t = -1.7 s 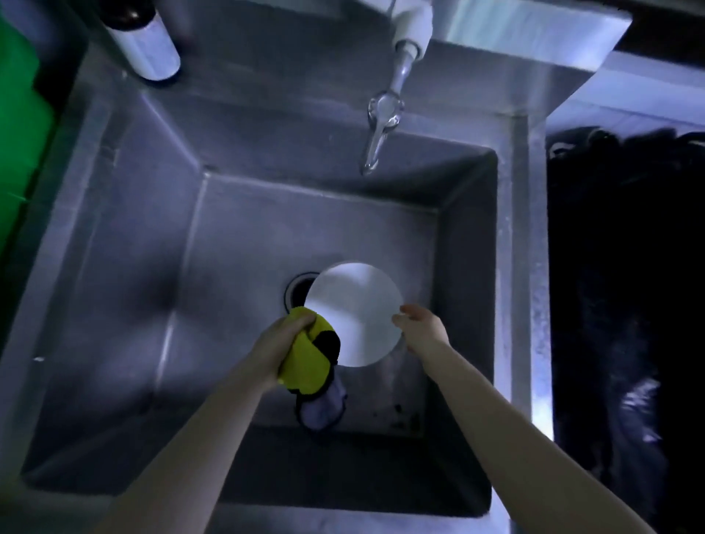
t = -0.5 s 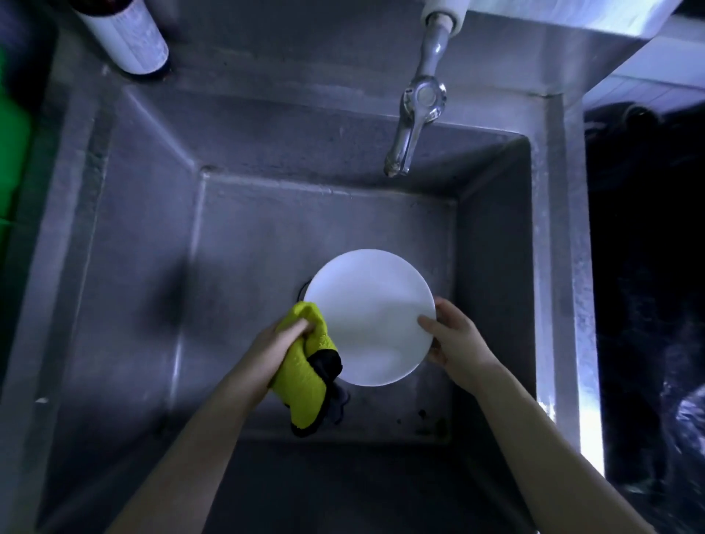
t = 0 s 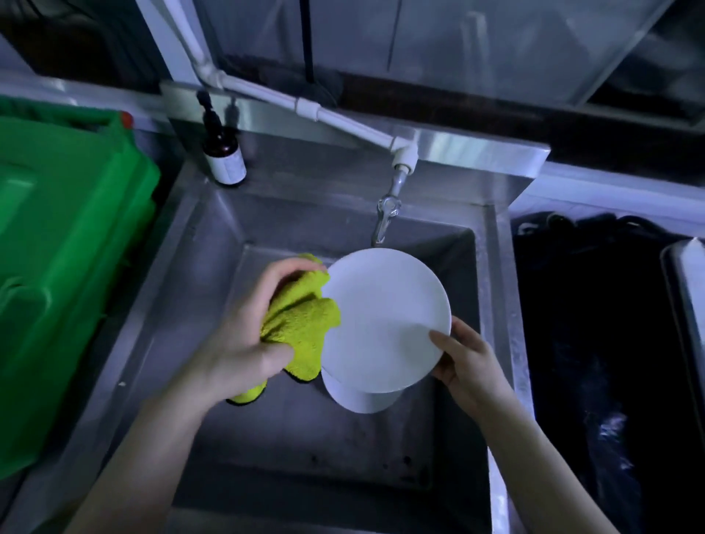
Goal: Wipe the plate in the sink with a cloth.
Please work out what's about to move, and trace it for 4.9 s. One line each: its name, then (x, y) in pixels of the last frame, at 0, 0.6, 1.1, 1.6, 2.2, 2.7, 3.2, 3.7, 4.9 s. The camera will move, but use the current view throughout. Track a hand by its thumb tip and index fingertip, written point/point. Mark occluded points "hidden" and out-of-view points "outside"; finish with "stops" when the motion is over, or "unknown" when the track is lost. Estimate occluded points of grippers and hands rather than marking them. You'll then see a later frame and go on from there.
yellow and black cloth: (295, 325) (453, 353) (479, 363) (520, 396) (505, 383) (503, 381) (524, 345) (516, 400) (493, 423)
white plate: (381, 320) (462, 352) (547, 329) (580, 324) (604, 309) (589, 339) (586, 344) (623, 392) (563, 358)
left hand: (280, 352)/(320, 265) (450, 408)/(488, 372) (493, 404)/(497, 350) (545, 382)/(531, 281) (521, 322)/(548, 244) (597, 330)/(598, 237) (642, 378)/(651, 284) (569, 282)/(494, 294) (433, 311)/(443, 338)
right hand: (430, 335)/(424, 316) (519, 371)/(516, 355) (616, 353)/(607, 326) (649, 353)/(648, 326) (675, 337)/(675, 306) (635, 369)/(633, 343) (651, 381)/(622, 350) outside outside/(704, 294)

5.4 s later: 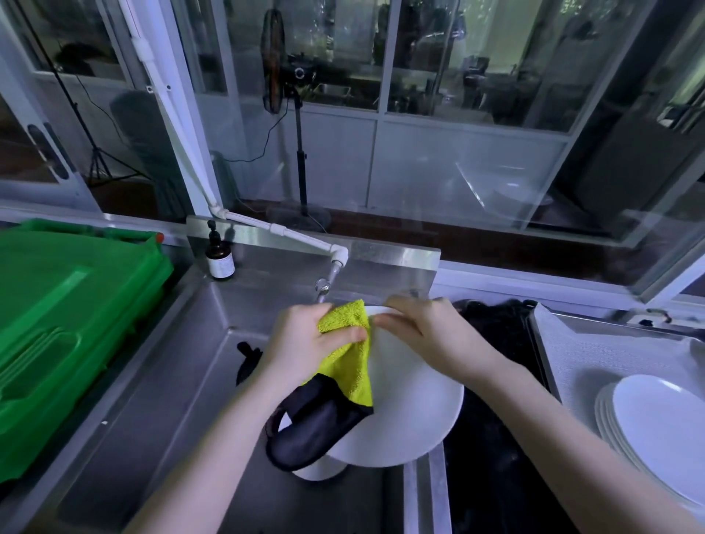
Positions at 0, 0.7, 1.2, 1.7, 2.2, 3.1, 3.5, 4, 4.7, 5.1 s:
yellow and black cloth: (325, 385) (330, 383) (324, 375) (340, 385) (359, 383) (340, 383) (347, 374) (326, 376) (322, 380) (341, 400)
white plate: (383, 386) (382, 367) (382, 367) (384, 357) (368, 325) (394, 363) (370, 311) (388, 368) (386, 376) (368, 346)
left hand: (371, 331)/(354, 333) (344, 311)/(326, 326) (357, 314)/(345, 322) (340, 314)/(320, 329) (306, 315)/(317, 333) (351, 314)/(335, 324) (310, 303)/(316, 322) (365, 319)/(352, 317) (351, 318)/(341, 324) (302, 327)/(312, 349)
right hand: (372, 317)/(389, 328) (402, 291)/(433, 319) (389, 307)/(407, 318) (417, 298)/(450, 328) (428, 290)/(445, 331) (410, 294)/(452, 318) (436, 272)/(439, 315) (373, 309)/(406, 319) (374, 309)/(405, 322) (409, 296)/(424, 334)

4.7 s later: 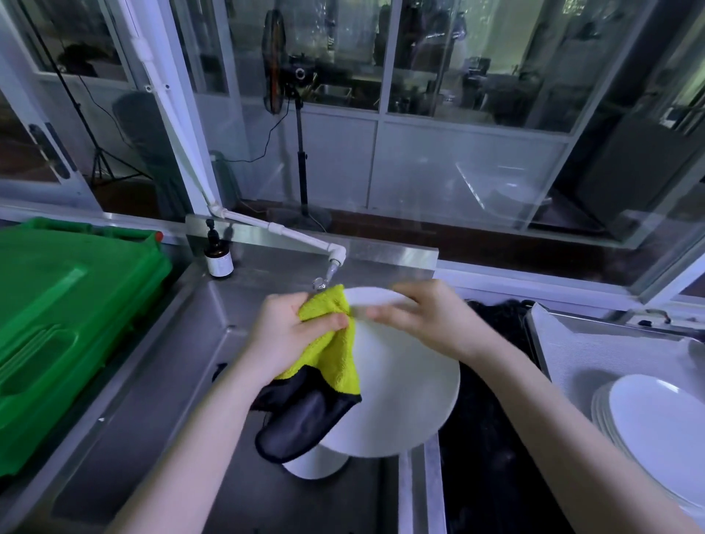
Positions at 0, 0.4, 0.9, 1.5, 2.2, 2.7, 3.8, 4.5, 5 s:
yellow and black cloth: (314, 377) (334, 397) (315, 375) (315, 390) (344, 421) (292, 384) (276, 285) (322, 307) (314, 319)
white plate: (378, 372) (362, 343) (376, 374) (371, 371) (349, 353) (328, 326) (349, 339) (365, 327) (374, 316)
left hand: (344, 315)/(333, 320) (297, 324)/(306, 346) (353, 315)/(336, 325) (324, 315)/(312, 335) (295, 351)/(302, 366) (270, 309)/(272, 325) (297, 272)/(301, 261) (361, 310)/(364, 267) (327, 319)/(323, 278)
right hand: (366, 306)/(397, 319) (402, 294)/(418, 332) (372, 306)/(395, 319) (393, 301)/(393, 314) (410, 310)/(402, 343) (387, 404)/(369, 348) (367, 338)/(358, 328) (375, 325)/(370, 330) (403, 317)/(390, 308)

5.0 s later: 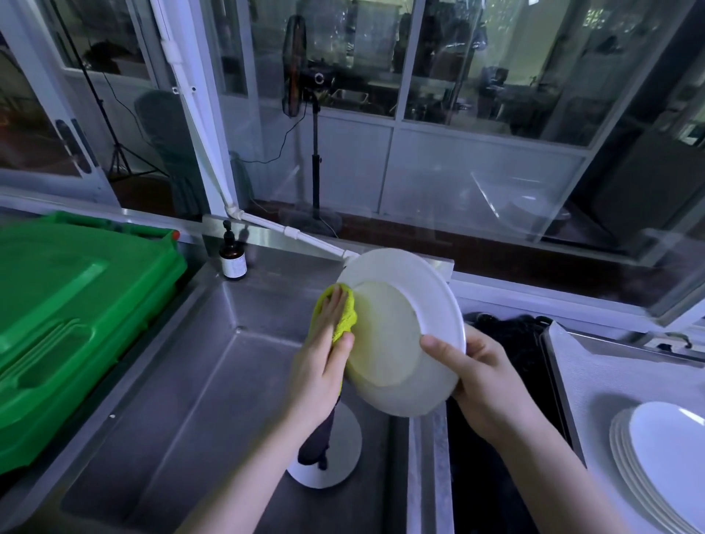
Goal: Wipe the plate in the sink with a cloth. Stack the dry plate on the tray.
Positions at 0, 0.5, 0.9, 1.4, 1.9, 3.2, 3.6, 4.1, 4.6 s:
yellow and black cloth: (334, 330) (329, 337) (331, 348) (346, 358) (340, 379) (332, 373) (356, 399) (354, 446) (454, 499)
white plate: (397, 331) (400, 308) (412, 297) (380, 320) (381, 343) (379, 362) (398, 339) (435, 336) (506, 403)
left hand: (347, 331)/(344, 289) (357, 358)/(349, 316) (364, 367)/(351, 322) (399, 369)/(401, 320) (361, 306)/(356, 268) (352, 292)/(360, 262) (353, 373)/(349, 331) (358, 357)/(370, 341) (481, 410)/(481, 411)
right hand: (427, 335)/(413, 324) (436, 311)/(425, 295) (447, 292)/(436, 280) (412, 311)/(389, 308) (401, 330)/(381, 334) (415, 345)/(393, 345) (446, 328)/(424, 319) (469, 368)/(455, 352) (572, 490)/(536, 446)

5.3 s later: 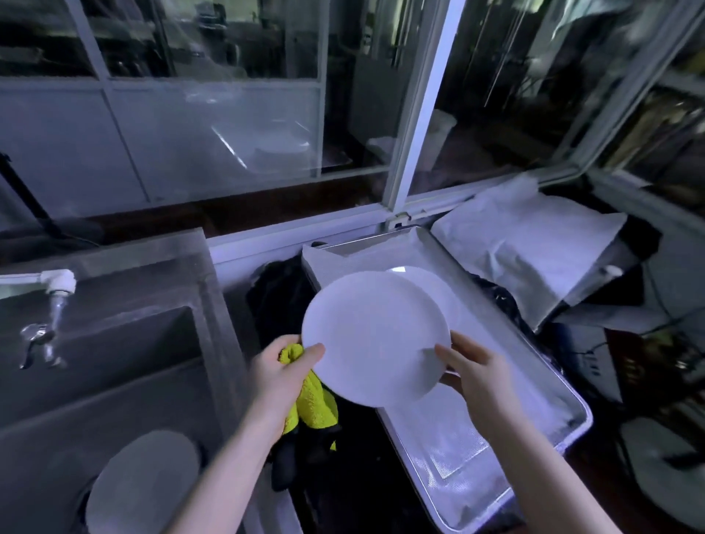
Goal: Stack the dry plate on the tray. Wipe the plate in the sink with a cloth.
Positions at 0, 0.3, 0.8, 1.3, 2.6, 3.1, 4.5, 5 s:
yellow and black cloth: (303, 405) (332, 423) (390, 371) (393, 364) (236, 442) outside outside outside
white plate: (376, 338) (403, 346) (407, 318) (396, 321) (416, 296) stops
white deep plate: (143, 487) (143, 487) (143, 487) (143, 487) (143, 487) (143, 487) (142, 481) (128, 471)
left hand: (324, 348)/(312, 338) (355, 367)/(350, 345) (389, 322)/(386, 305) (390, 320)/(383, 300) (186, 386)/(222, 397) outside (97, 510)/(92, 510) (72, 518)/(76, 504)
right hand: (437, 350)/(428, 335) (468, 359)/(462, 344) (471, 314)/(483, 323) (453, 305)/(454, 297) (241, 474)/(237, 405) outside (177, 462)/(191, 454) (167, 450)/(164, 438)

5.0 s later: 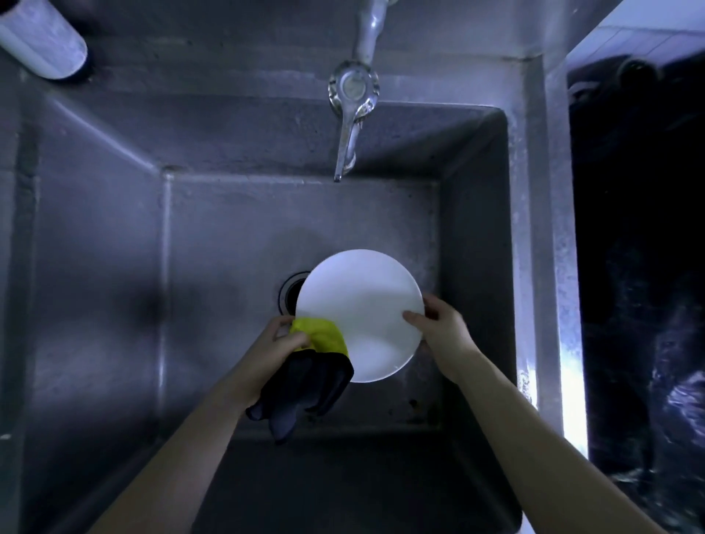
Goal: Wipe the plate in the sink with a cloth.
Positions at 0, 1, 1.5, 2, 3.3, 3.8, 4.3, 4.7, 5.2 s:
yellow and black cloth: (305, 369) outside (436, 496) (383, 495) (466, 520) outside outside outside outside
white deep plate: (359, 315) (440, 407) (493, 419) (639, 498) outside hidden hidden hidden outside
left hand: (307, 340)/(306, 322) outside outside/(503, 455) (425, 478)/(366, 382) outside/(573, 257) unknown
right hand: (406, 315)/(404, 298) (541, 424)/(537, 377) (610, 452)/(622, 409) outside unknown

